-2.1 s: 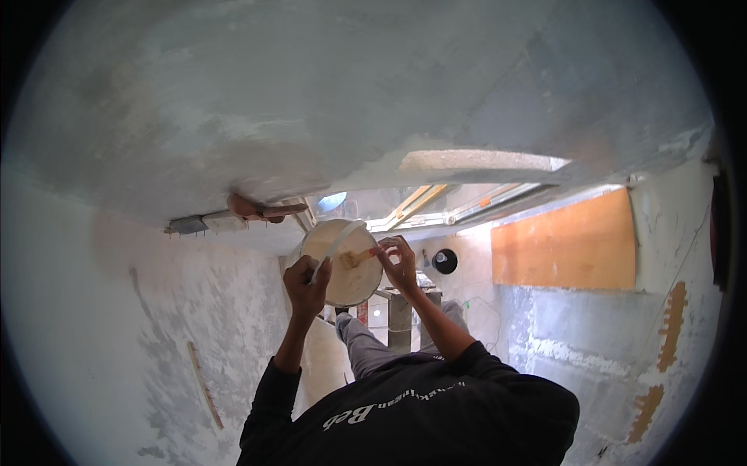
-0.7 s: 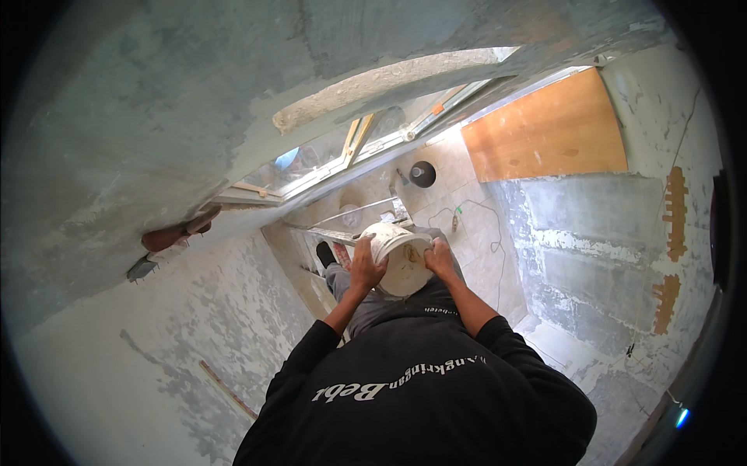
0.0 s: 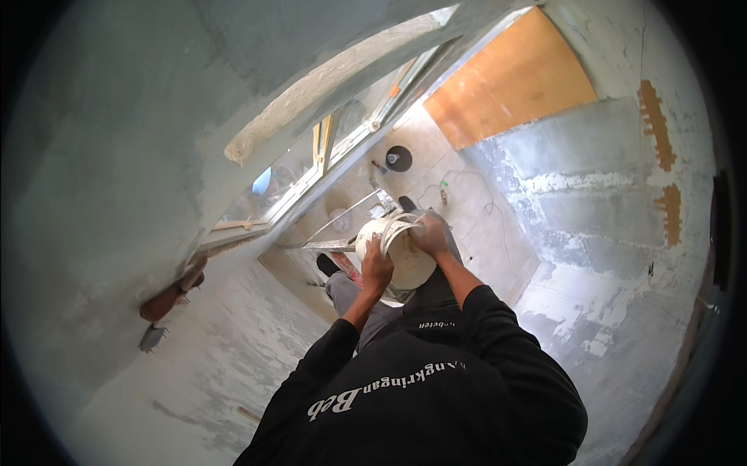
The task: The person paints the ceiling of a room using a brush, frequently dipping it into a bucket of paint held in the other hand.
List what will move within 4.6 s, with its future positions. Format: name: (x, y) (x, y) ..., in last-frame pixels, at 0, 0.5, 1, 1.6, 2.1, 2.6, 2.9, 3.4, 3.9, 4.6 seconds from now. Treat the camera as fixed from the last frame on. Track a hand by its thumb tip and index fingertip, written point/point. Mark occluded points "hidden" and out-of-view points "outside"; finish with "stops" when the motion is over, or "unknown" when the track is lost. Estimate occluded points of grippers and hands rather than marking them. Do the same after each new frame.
left hand: (384, 254)/(374, 233) (379, 259)/(370, 233) (370, 261)/(363, 237) (363, 266)/(357, 238) (362, 264)/(358, 240) (366, 266)/(359, 242) (368, 265)/(361, 239) (367, 261)/(357, 236) (367, 256)/(358, 232) (368, 252)/(365, 230)
right hand: (403, 228)/(416, 222) (402, 231)/(415, 226) (400, 230)/(407, 227) (402, 232)/(406, 229) (401, 235)/(404, 230) (399, 239)/(403, 235) (398, 239)/(403, 233) (400, 233)/(403, 231) (400, 227)/(405, 226) (403, 223)/(405, 219)

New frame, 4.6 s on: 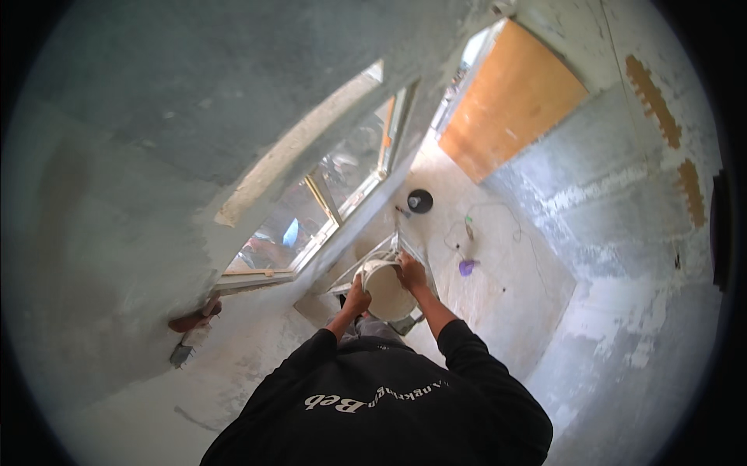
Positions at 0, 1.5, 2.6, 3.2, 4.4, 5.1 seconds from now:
white plastic paint bucket: (389, 290) (326, 276) (259, 317) (254, 319) (257, 314) (230, 295)
wooden paintbrush with red-tipped handle: hidden (334, 259) (271, 312) (251, 321) (259, 315) (243, 294)
left hand: (366, 290)/(363, 271) (303, 280)/(297, 267) (238, 335)/(224, 319) (239, 343)/(222, 325) (236, 335)/(220, 319) (206, 327)/(190, 307)
right hand: (396, 263)/(399, 259) (336, 265)/(334, 253) (269, 317)/(266, 313) (247, 321)/(246, 317) (243, 306)/(251, 305) (236, 277)/(237, 278)

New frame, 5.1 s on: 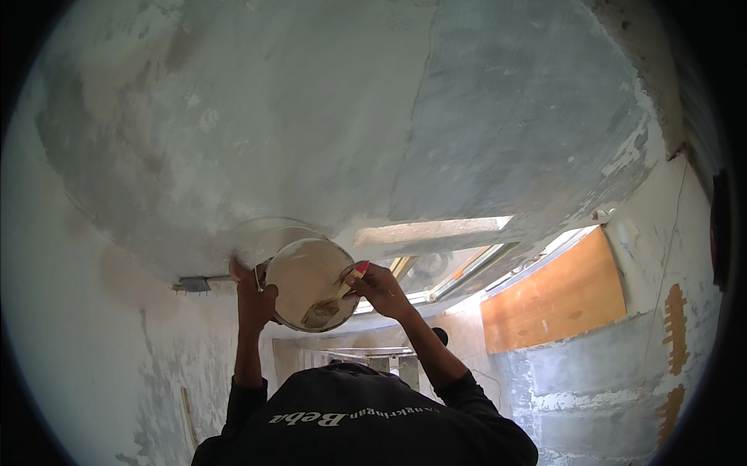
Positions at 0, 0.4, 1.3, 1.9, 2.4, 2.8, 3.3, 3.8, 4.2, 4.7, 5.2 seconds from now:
white plastic paint bucket: (312, 284) (326, 265) (348, 242) (335, 245) (344, 254) (350, 260) stops
wooden paintbrush with red-tipped handle: (338, 291) (387, 224) outside (484, 61) outside outside (481, 22) outside outside (486, 71) (462, 55)
left hand: (270, 287)/(269, 262) (280, 265)/(286, 234) (287, 231)/(293, 194) (278, 237)/(285, 199) (288, 243)/(295, 202) (296, 248)/(302, 206) (300, 249)/(308, 206) (304, 248)/(312, 209) (310, 243)/(316, 209) (309, 238)/(308, 217) (311, 242)/(309, 225)
right hand: (348, 277)/(342, 278) (419, 202)/(403, 202) outside (482, 78)/(502, 69) outside unknown

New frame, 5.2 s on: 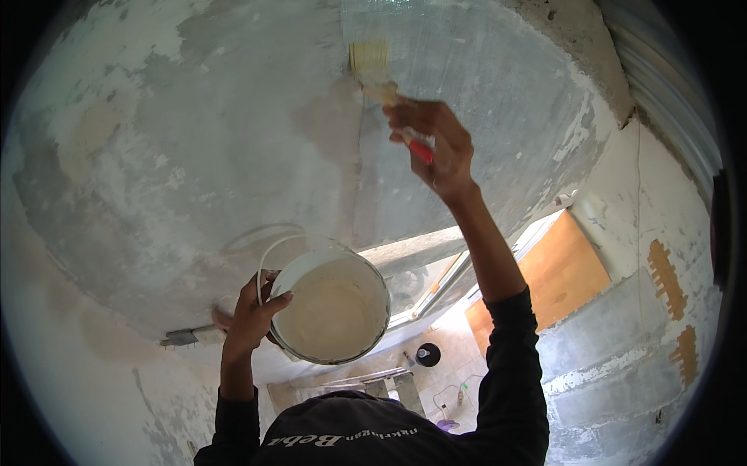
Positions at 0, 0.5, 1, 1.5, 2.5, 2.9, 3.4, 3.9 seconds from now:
wooden paintbrush with red-tipped handle: (390, 101) (396, 142) (387, 77) (365, 199) (367, 74) (359, 205) (385, 101) (359, 151)
right hand: (389, 131)/(396, 126) (416, 150)/(417, 140) (400, 98)/(404, 90) (373, 217)/(376, 214) (365, 101)/(375, 92) (369, 237)/(372, 226) (406, 108)/(399, 97) (358, 190)/(360, 179)

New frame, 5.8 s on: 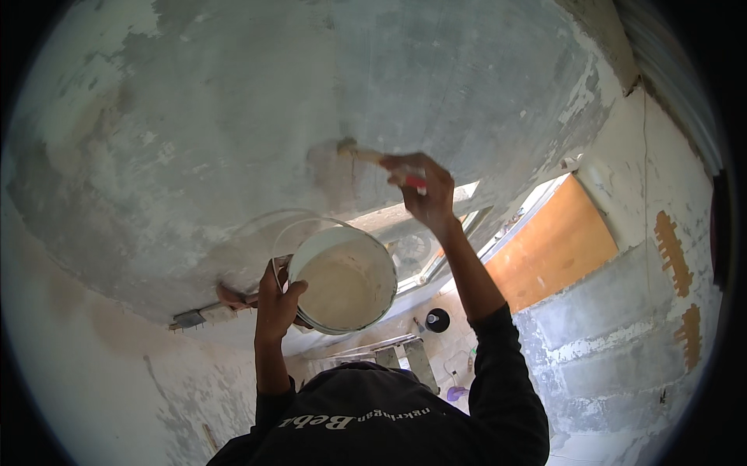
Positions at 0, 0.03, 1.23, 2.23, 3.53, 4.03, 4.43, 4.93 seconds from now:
white plastic paint bucket: (341, 280) (341, 280) (346, 280) (343, 274) (344, 278) (347, 284) (344, 295) (343, 312)
wooden paintbrush with red-tipped handle: (381, 161) (381, 151) (372, 194) (372, 120) (366, 194) (379, 181) (383, 156) (369, 229)
left hand: (302, 287)/(294, 258) (303, 287)/(294, 257) (309, 285)/(302, 260) (307, 281)/(298, 253) (308, 282)/(297, 257) (311, 289)/(303, 265) (307, 305)/(293, 276) (310, 320)/(293, 289)
right hand: (397, 172)/(393, 160) (399, 162)/(394, 151) (384, 208)/(380, 195) (382, 150)/(386, 139) (380, 211)/(379, 204) (395, 187)/(391, 181) (385, 174)/(394, 169) (382, 240)/(378, 234)

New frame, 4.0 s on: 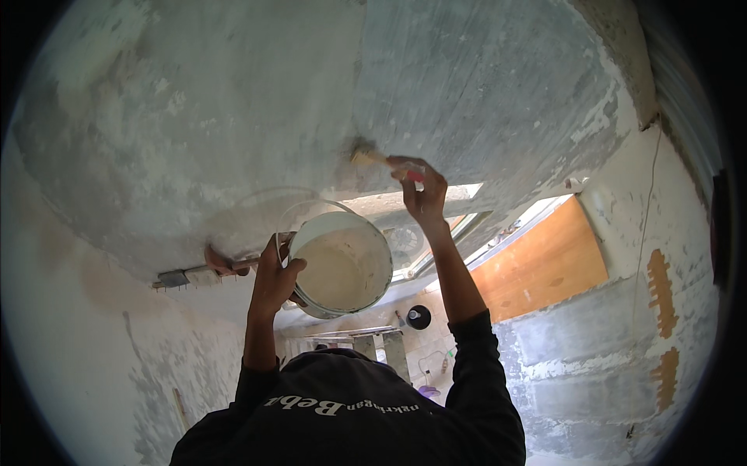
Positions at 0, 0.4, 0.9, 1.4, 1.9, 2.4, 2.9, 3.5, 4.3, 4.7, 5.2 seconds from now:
white plastic paint bucket: (338, 263) (333, 275) (331, 292) (342, 284) (330, 269) (326, 265) (313, 258) (313, 259) (308, 270) (309, 271) (320, 275)
wooden paintbrush with red-tipped handle: (388, 163) (397, 137) (369, 211) (388, 162) (369, 202) (382, 203) (398, 154) (377, 181) (366, 207) (374, 223) (398, 169)
left hand: (302, 263)/(296, 238) (295, 280)/(284, 248) (295, 295)/(282, 262) (308, 283)/(301, 257) (293, 268)/(286, 239) (291, 262)/(285, 237) (279, 259)/(277, 231) (279, 260)/(277, 235) (274, 276)/(265, 244) (275, 278)/(267, 246) (287, 277)/(281, 251)
right hand: (403, 171)/(400, 164) (396, 155)/(406, 152) (379, 224)/(377, 218) (392, 170)/(394, 167) (374, 216)/(377, 210) (396, 214)/(393, 205) (408, 174)/(412, 170) (392, 195)/(390, 189) (372, 223)/(375, 217) (387, 229)/(384, 221) (397, 193)/(405, 190)

